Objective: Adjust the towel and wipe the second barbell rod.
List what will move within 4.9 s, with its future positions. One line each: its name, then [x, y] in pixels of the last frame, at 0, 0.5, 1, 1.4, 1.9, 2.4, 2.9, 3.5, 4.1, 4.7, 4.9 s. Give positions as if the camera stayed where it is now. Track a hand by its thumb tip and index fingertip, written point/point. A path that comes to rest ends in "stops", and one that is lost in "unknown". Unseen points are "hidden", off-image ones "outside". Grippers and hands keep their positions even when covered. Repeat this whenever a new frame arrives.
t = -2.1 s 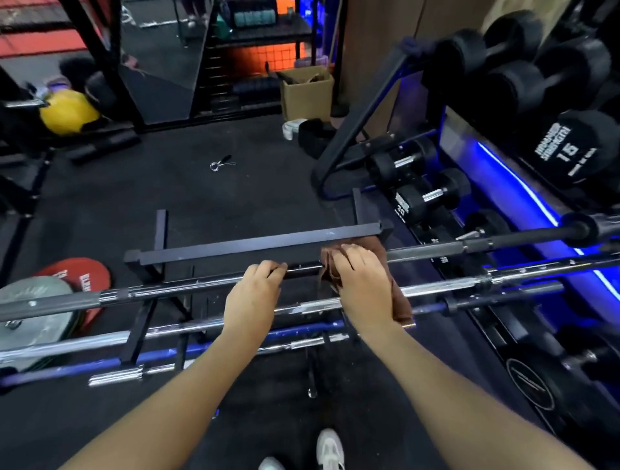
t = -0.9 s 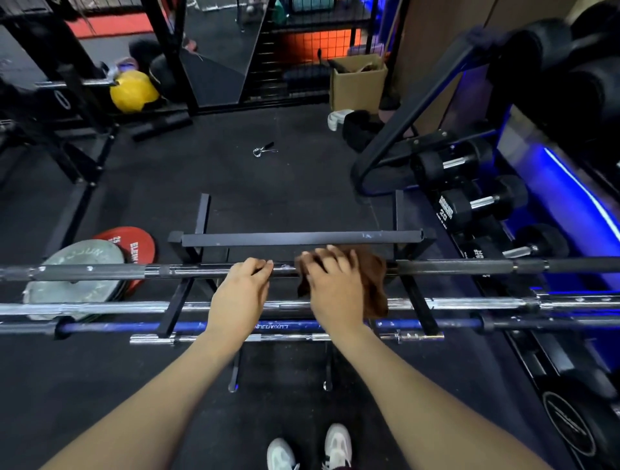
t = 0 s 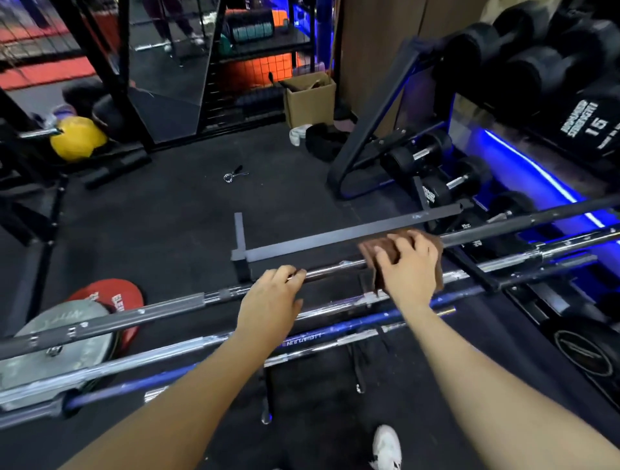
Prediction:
brown towel: [401, 258] [400, 259] [402, 255] [405, 258] [396, 260] [326, 278] [273, 282] [292, 285] [256, 296] [288, 285] [255, 299]
left hand: [305, 289]/[307, 257] [298, 286]/[307, 255] [292, 287]/[304, 258] [292, 288]/[301, 258] [292, 288]/[304, 256] [270, 299]/[283, 268] [204, 324]/[210, 298] [214, 324]/[217, 307] [211, 320]/[212, 306] [214, 293]/[219, 286] [212, 294]/[218, 289]
right hand: [383, 248]/[394, 239] [391, 257]/[388, 237] [405, 263]/[393, 235] [412, 258]/[399, 232] [393, 253]/[388, 233] [311, 270]/[317, 251] [258, 281]/[264, 263] [284, 287]/[280, 269] [250, 291]/[250, 270] [289, 291]/[283, 264] [254, 303]/[248, 285]

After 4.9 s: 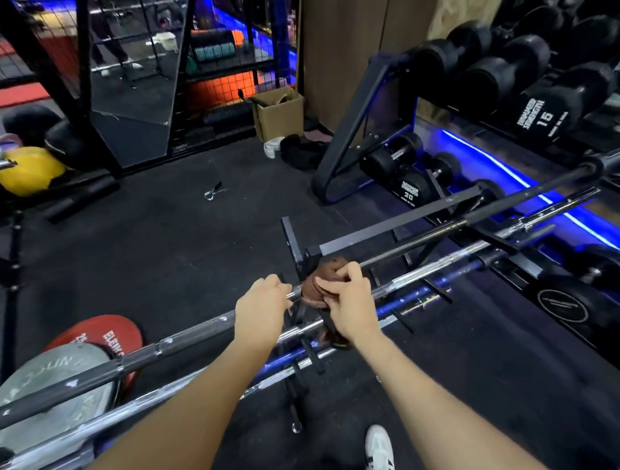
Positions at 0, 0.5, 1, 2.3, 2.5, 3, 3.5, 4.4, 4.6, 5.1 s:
brown towel: [326, 292] [325, 301] [303, 299] [283, 301] [286, 304] [286, 304] [280, 303] [256, 319] stops
left hand: [286, 293]/[287, 289] [286, 296]/[289, 282] [236, 316]/[233, 296] [223, 322]/[224, 315] [221, 322]/[222, 314] [222, 323]/[225, 314] [219, 328]/[222, 315] [190, 337]/[190, 318] stops
right hand: [327, 294]/[317, 280] [315, 304]/[314, 301] [285, 295]/[264, 286] [260, 317]/[264, 301] [253, 307]/[262, 296] [256, 299]/[266, 298] [256, 321]/[257, 298] [215, 308]/[233, 308] [215, 302]/[233, 303] [217, 307]/[233, 309]

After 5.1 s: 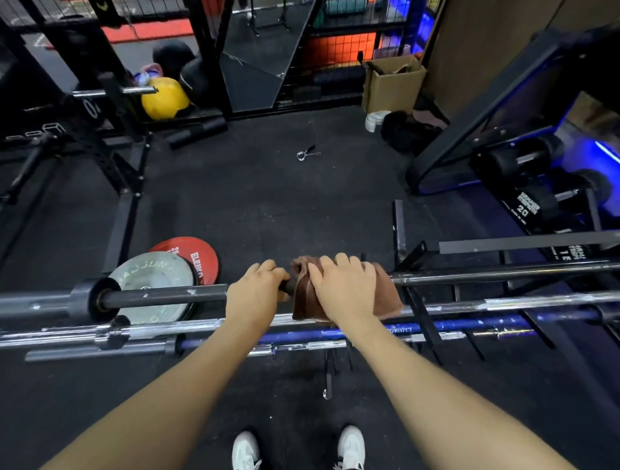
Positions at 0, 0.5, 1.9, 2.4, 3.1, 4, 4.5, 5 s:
brown towel: [346, 290] [345, 290] [330, 290] [336, 294] [324, 294] [337, 296] stops
right hand: [318, 268]/[328, 275] [315, 272]/[321, 267] [309, 299]/[307, 274] [311, 280]/[319, 274] [302, 282]/[310, 274] [310, 274]/[321, 272] [309, 276]/[321, 271] [315, 283]/[327, 268]

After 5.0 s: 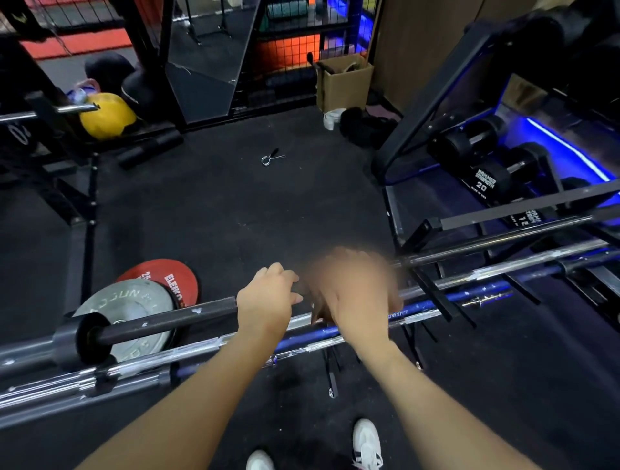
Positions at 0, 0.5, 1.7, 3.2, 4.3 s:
brown towel: [353, 286] [359, 285] [359, 280] [363, 294] [358, 285]
left hand: [297, 284]/[294, 268] [297, 285]/[294, 269] [296, 284]/[292, 269] [364, 251]/[373, 268] [300, 293]/[301, 277]
right hand: [325, 279]/[332, 262] [332, 277]/[340, 262] [328, 272]/[330, 258] [361, 293]/[354, 258] [336, 256]/[350, 253]

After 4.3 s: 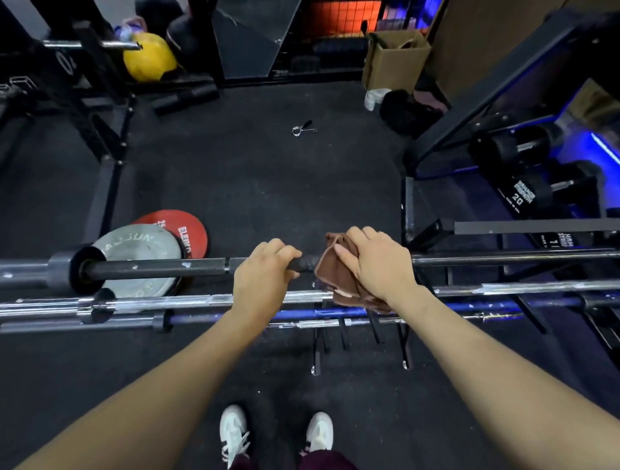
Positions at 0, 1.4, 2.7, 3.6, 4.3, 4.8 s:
brown towel: [353, 274] [333, 263] [317, 269] [308, 263] [270, 270] [275, 267]
left hand: [292, 271]/[297, 254] [294, 268]/[301, 249] [269, 271]/[268, 251] [259, 274]/[259, 246] [227, 275]/[226, 254] [230, 269]/[232, 247]
right hand: [336, 241]/[352, 241] [317, 236]/[328, 237] [296, 254]/[310, 251] [303, 208]/[311, 218] [255, 228]/[266, 241] [259, 223]/[268, 236]

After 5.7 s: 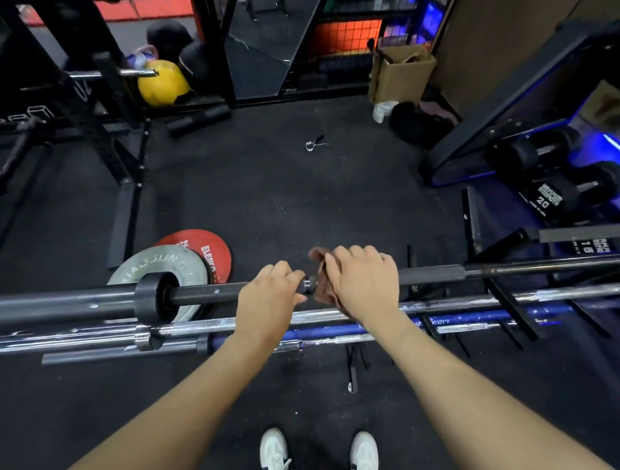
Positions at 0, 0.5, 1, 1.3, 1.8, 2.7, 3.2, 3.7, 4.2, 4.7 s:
brown towel: [339, 281] [337, 280] [340, 286] [346, 278] [348, 274] [264, 288] [264, 286] [265, 287] [314, 247] [352, 285]
left hand: [299, 318]/[296, 292] [307, 286]/[303, 266] [305, 293]/[301, 270] [306, 287]/[302, 265] [308, 287]/[309, 259] [227, 300]/[224, 281] [224, 298]/[224, 275] [227, 297]/[228, 272] [258, 286]/[251, 256] [324, 287]/[319, 271]
right hand: [332, 255]/[344, 266] [333, 259]/[343, 270] [331, 274]/[340, 269] [335, 241]/[343, 251] [339, 242]/[352, 246] [247, 278]/[266, 272] [255, 276]/[275, 279] [254, 272]/[277, 274] [310, 206]/[333, 209] [351, 258]/[360, 261]

